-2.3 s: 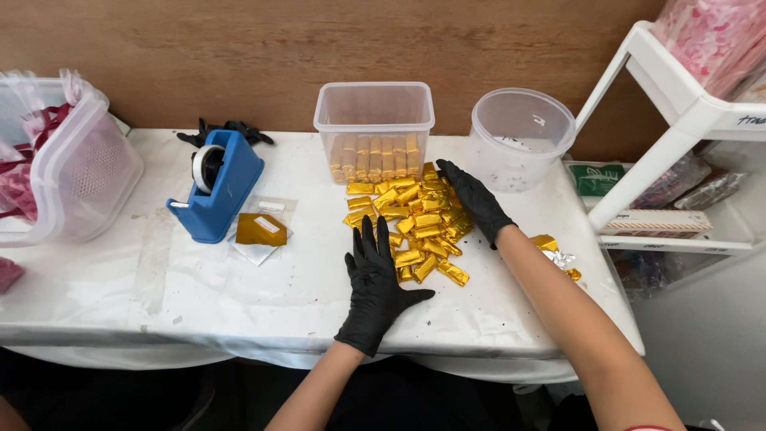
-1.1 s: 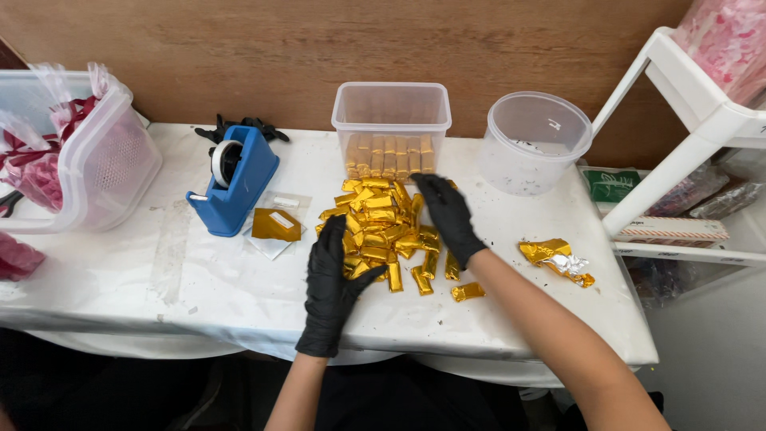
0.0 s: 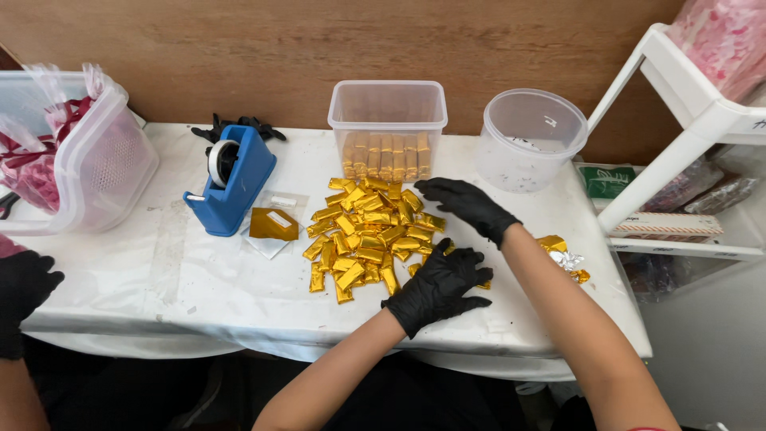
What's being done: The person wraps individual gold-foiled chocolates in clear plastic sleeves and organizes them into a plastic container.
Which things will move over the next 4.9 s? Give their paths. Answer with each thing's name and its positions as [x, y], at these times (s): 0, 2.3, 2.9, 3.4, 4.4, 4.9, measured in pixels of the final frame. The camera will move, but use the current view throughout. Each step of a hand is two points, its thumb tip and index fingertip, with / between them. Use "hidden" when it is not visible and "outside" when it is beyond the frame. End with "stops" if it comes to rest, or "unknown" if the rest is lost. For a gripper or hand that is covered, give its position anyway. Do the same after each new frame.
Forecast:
clear rectangular plastic container: [388, 132] [521, 222] [481, 211] [483, 198] [476, 174] [476, 174]
pile of gold-foiled chocolates: [369, 233] [351, 229] [341, 225] [356, 239] stops
left hand: [487, 303]/[493, 273] [419, 213]/[426, 203] [409, 194]/[410, 175] [377, 139]/[384, 118] [338, 201]/[336, 204] [407, 167]/[396, 182]
right hand: [425, 188]/[418, 184] [589, 212]/[578, 200] [542, 211]/[553, 232] [538, 198]/[531, 180] [357, 211]/[337, 185] [345, 153]/[342, 147]

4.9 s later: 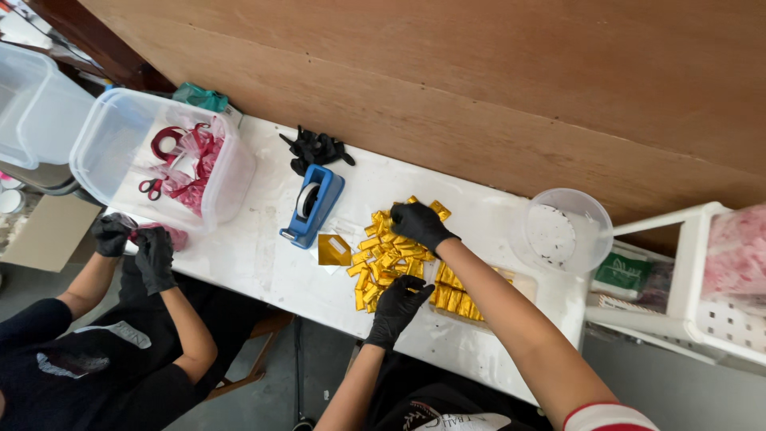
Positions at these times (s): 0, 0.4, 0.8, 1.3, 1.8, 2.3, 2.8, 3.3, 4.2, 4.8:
gold-foiled chocolate: [394, 219] [481, 271] [482, 290] [454, 290] [450, 289] [449, 289] [449, 286] [448, 286] hidden hidden
gold-foiled chocolate: hidden [441, 219] [441, 219] [441, 219] [441, 219] [441, 219] [441, 219] [441, 219] [435, 210] [474, 225]
left hand: [432, 285]/[423, 284] [438, 294]/[426, 284] [440, 291]/[426, 285] [439, 293]/[422, 293] [440, 293]/[424, 293] [440, 300]/[425, 296] [439, 297]/[425, 294] [438, 298]/[425, 295] [435, 310]/[422, 314] [430, 311]/[419, 312]
right hand: [395, 227]/[394, 217] [483, 272]/[480, 259] [470, 300]/[475, 274] [453, 302]/[457, 290] [454, 301]/[458, 288] [449, 306]/[460, 294] [442, 300]/[455, 289] [442, 300]/[454, 288] [446, 224]/[436, 208] [471, 232]/[470, 219]

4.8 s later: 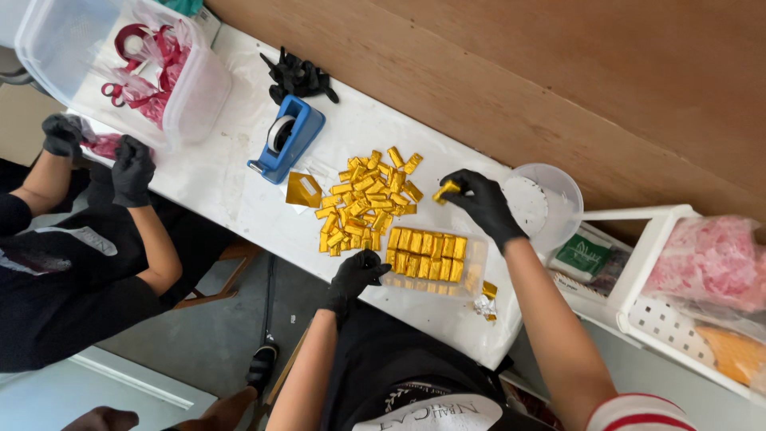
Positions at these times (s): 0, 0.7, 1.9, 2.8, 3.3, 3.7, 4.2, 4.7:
gold-foiled chocolate: [445, 190] [422, 259] hidden hidden hidden hidden hidden hidden
gold-foiled chocolate: [412, 163] [412, 163] [412, 163] [414, 163] [453, 214] [457, 251] [457, 257] [436, 264]
right hand: [440, 198]/[442, 184] [420, 270]/[420, 254] [400, 276]/[407, 265] [413, 196]/[414, 181] [447, 210]/[449, 192] [467, 243]/[459, 237] [448, 266]/[442, 244] [439, 272]/[436, 260]

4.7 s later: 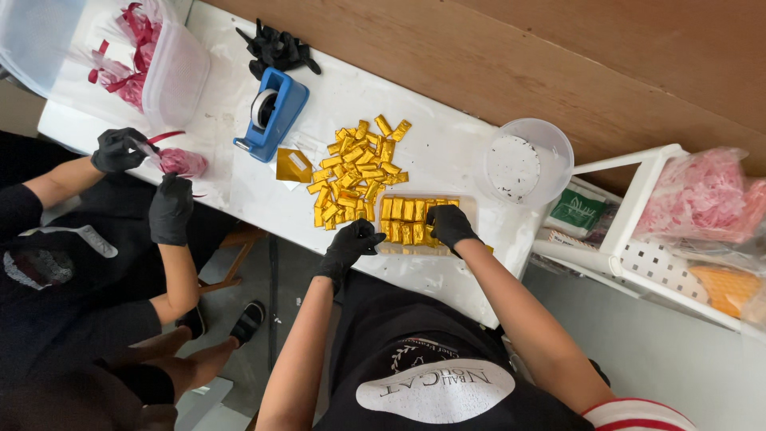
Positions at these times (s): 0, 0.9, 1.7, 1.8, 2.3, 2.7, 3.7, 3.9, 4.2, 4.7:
gold-foiled chocolate: [401, 129] [401, 129] [399, 130] [402, 131] [451, 165] [444, 213] hidden hidden hidden hidden
right hand: [433, 236]/[429, 224] [439, 232]/[434, 214] [406, 135]/[398, 120] [406, 139]/[400, 125] [448, 169]/[449, 154] [437, 221]/[437, 208] [442, 231]/[439, 208] [444, 231]/[440, 211] [440, 226]/[439, 210] [391, 114]/[393, 106]

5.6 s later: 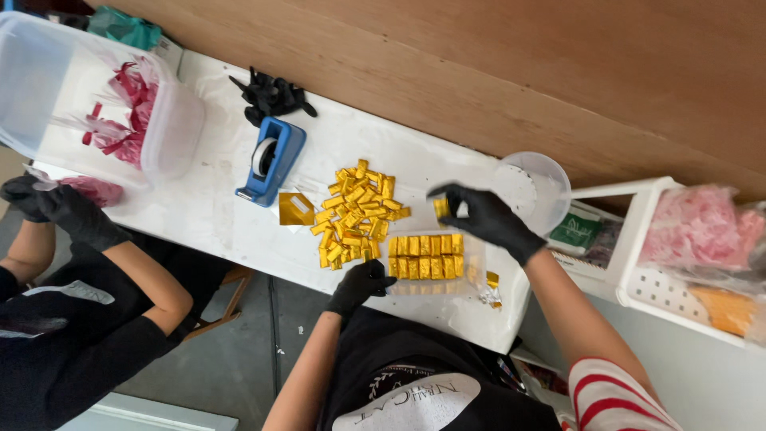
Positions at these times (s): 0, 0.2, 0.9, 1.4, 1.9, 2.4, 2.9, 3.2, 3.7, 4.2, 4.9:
gold-foiled chocolate: [442, 208] [450, 261] hidden hidden hidden hidden hidden hidden hidden hidden hidden
gold-foiled chocolate: hidden hidden hidden hidden hidden [365, 190] [382, 193] [417, 259] hidden hidden hidden
right hand: [435, 219]/[432, 192] [452, 266]/[442, 248] [446, 244]/[457, 242] [452, 247]/[460, 249] [370, 211]/[365, 203] [378, 208]/[373, 203] [383, 201]/[383, 186] [418, 258]/[423, 250] [391, 246]/[398, 245] [394, 243]/[399, 240] [394, 245]/[402, 237]

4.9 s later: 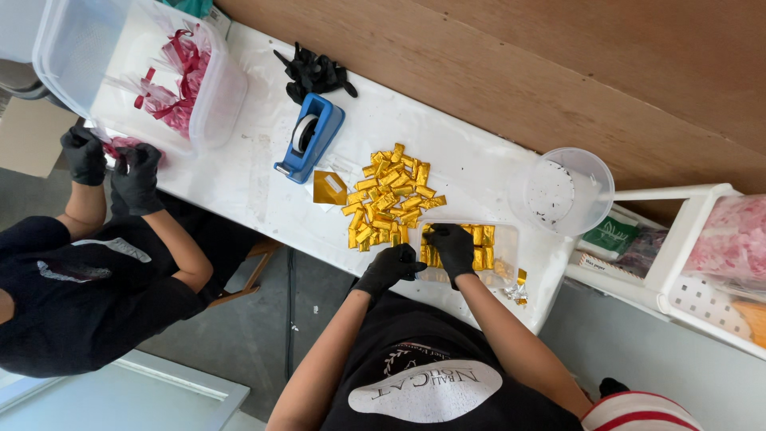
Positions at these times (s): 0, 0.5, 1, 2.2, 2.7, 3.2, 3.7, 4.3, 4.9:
gold-foiled chocolate: hidden hidden hidden [423, 171] [424, 171] [463, 168] [449, 231] hidden hidden
right hand: [423, 234]/[431, 226] [427, 239]/[432, 226] [431, 242]/[433, 232] [433, 187]/[435, 174] [421, 180]/[428, 164] [461, 175]/[468, 163] [445, 240]/[452, 226] [432, 232]/[442, 227] [437, 234]/[446, 230]

